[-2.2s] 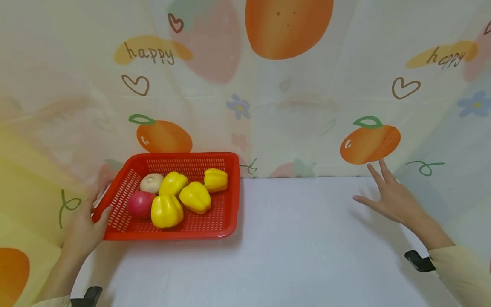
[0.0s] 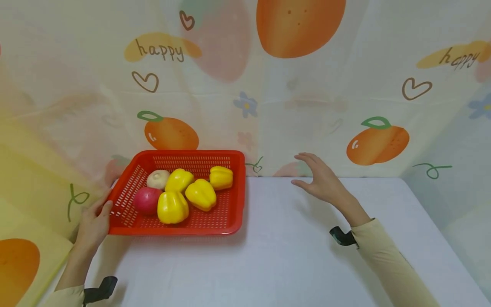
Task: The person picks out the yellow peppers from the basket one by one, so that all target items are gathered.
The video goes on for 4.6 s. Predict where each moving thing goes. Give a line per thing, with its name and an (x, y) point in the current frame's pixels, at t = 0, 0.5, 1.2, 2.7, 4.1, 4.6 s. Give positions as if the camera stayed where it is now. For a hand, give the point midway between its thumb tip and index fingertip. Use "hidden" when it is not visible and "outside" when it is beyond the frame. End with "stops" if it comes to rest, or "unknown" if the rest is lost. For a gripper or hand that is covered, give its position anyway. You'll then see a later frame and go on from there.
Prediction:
right hand: (289, 170) (268, 167) (240, 165) (206, 179) (208, 176) (215, 170)

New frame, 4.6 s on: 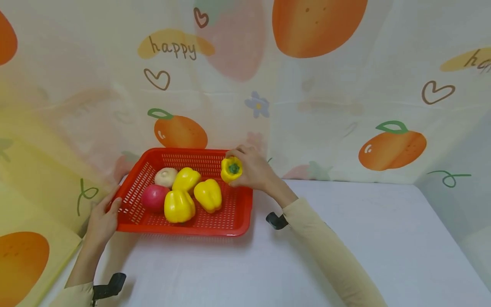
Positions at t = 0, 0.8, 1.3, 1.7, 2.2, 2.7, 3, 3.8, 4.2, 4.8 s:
small yellow bell pepper: (232, 169) (265, 166) (282, 175) (284, 182) (284, 182) (288, 183) stops
right hand: (223, 170) (255, 166) (273, 175) (276, 180) (275, 181) (269, 171) (260, 167) (224, 162) (213, 164) (206, 177)

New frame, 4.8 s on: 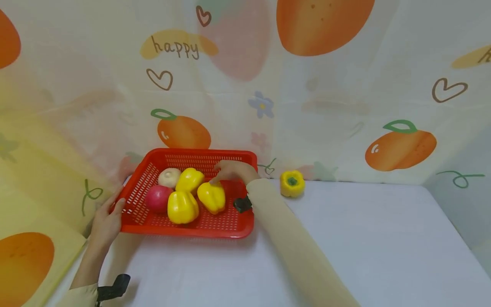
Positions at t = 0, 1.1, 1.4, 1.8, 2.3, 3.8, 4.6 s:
yellow bell pepper: (212, 197) (215, 196) (210, 188) (212, 181) (222, 174) (299, 162) (330, 179)
right hand: (209, 177) (206, 193) (203, 187) (204, 182) (216, 174) (292, 163) (324, 177)

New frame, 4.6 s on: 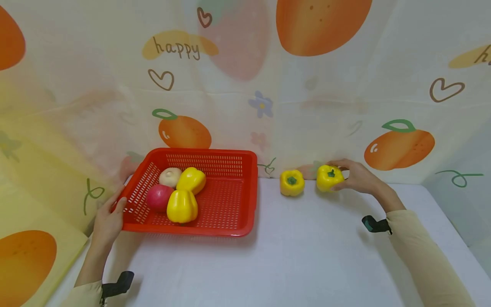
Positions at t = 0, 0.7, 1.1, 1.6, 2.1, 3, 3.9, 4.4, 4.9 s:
right hand: (324, 176) (327, 179) (331, 175) (330, 168) (312, 169) (238, 177) (186, 185) (177, 191) (172, 204)

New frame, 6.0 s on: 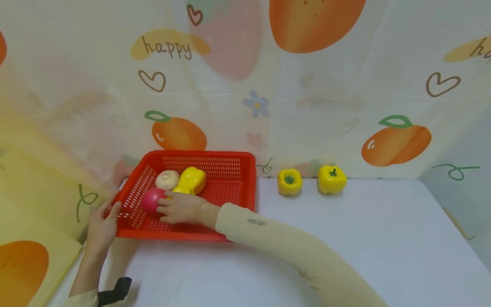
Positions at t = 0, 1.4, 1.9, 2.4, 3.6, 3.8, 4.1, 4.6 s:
yellow bell pepper: (180, 204) (211, 175) (231, 170) (267, 160) (371, 166) (371, 170) (369, 176) (372, 180)
right hand: (167, 218) (204, 176) (224, 170) (256, 161) (359, 165) (359, 169) (360, 174) (363, 177)

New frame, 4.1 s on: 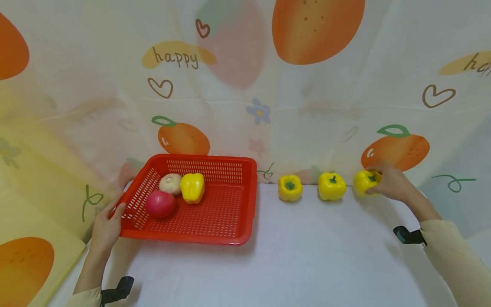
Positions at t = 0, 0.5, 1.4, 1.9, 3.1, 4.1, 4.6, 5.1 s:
right hand: (359, 180) (362, 184) (351, 162) (314, 155) (236, 159) (204, 176) (194, 181) (188, 182)

